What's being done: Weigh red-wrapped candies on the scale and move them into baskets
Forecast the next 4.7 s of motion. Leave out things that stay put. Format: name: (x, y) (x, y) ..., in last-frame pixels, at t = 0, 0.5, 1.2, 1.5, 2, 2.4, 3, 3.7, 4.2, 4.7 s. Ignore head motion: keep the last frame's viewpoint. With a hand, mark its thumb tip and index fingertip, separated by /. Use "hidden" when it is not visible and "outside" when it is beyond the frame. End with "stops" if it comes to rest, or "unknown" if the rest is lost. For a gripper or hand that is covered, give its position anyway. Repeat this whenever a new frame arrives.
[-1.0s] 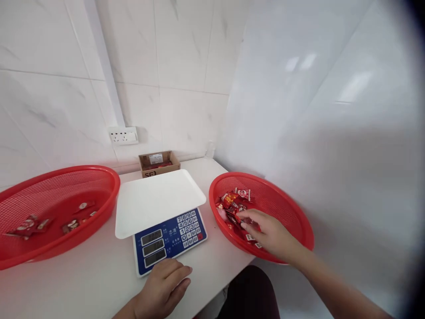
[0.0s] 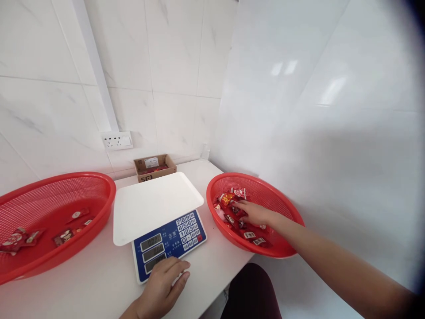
red and orange wrapped candy: (226, 198) (226, 198) (241, 195) (255, 193) (261, 196) (260, 194) (262, 193) hidden hidden hidden
right hand: (243, 219)/(233, 206) (239, 212)/(236, 210) (237, 190)/(237, 195) (250, 186)/(256, 194) (254, 198)/(258, 195) (256, 198)/(257, 192) (257, 194)/(257, 185) (249, 203)/(242, 195) (248, 213)/(239, 201) (241, 207)/(241, 203)

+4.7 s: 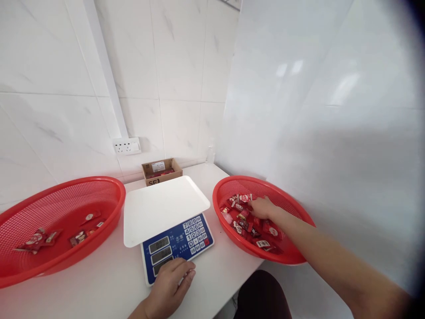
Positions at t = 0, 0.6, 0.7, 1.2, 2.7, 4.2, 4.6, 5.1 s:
right hand: (249, 211)/(249, 207) (243, 215)/(242, 215) (241, 220)/(237, 212) (245, 226)/(238, 220) (176, 196)/(172, 184) (230, 189)/(223, 183) (261, 238)/(247, 223) (258, 234)/(246, 225)

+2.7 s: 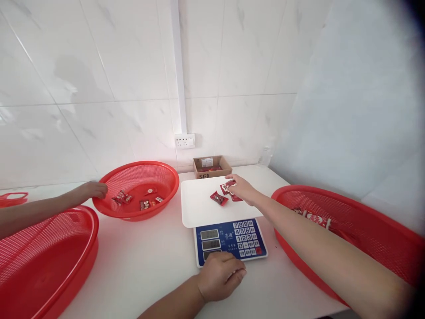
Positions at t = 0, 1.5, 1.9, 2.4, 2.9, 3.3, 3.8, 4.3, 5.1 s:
right hand: (229, 191)/(225, 180) (298, 199)/(287, 189) (345, 274)/(319, 246) (340, 266)/(317, 249) (313, 246)/(289, 234) (315, 239)/(305, 231) (291, 220)/(286, 215) (301, 235)/(289, 224) (240, 199)/(237, 194)

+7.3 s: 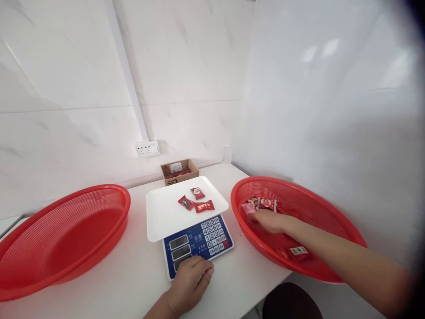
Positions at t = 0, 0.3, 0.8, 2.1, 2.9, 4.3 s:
red and orange wrapped candy: hidden (237, 195) (187, 217) stops
red candy with white label: hidden hidden (203, 192) (207, 195) (213, 202) (199, 194)
left hand: (210, 270)/(215, 271) (211, 273)/(215, 272) (210, 273)/(213, 272) (214, 282)/(216, 278) stops
right hand: (255, 224)/(257, 226) (236, 192)/(236, 195) (197, 197)/(196, 198) (201, 205)/(200, 196) (205, 199)/(203, 196) (198, 215)/(194, 209)

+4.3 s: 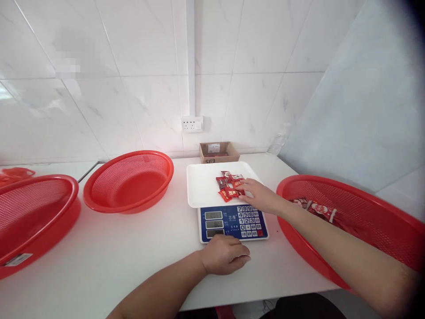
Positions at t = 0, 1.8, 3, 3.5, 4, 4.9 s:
dark red wrapped candy: hidden hidden hidden (334, 228) (324, 222) (251, 189)

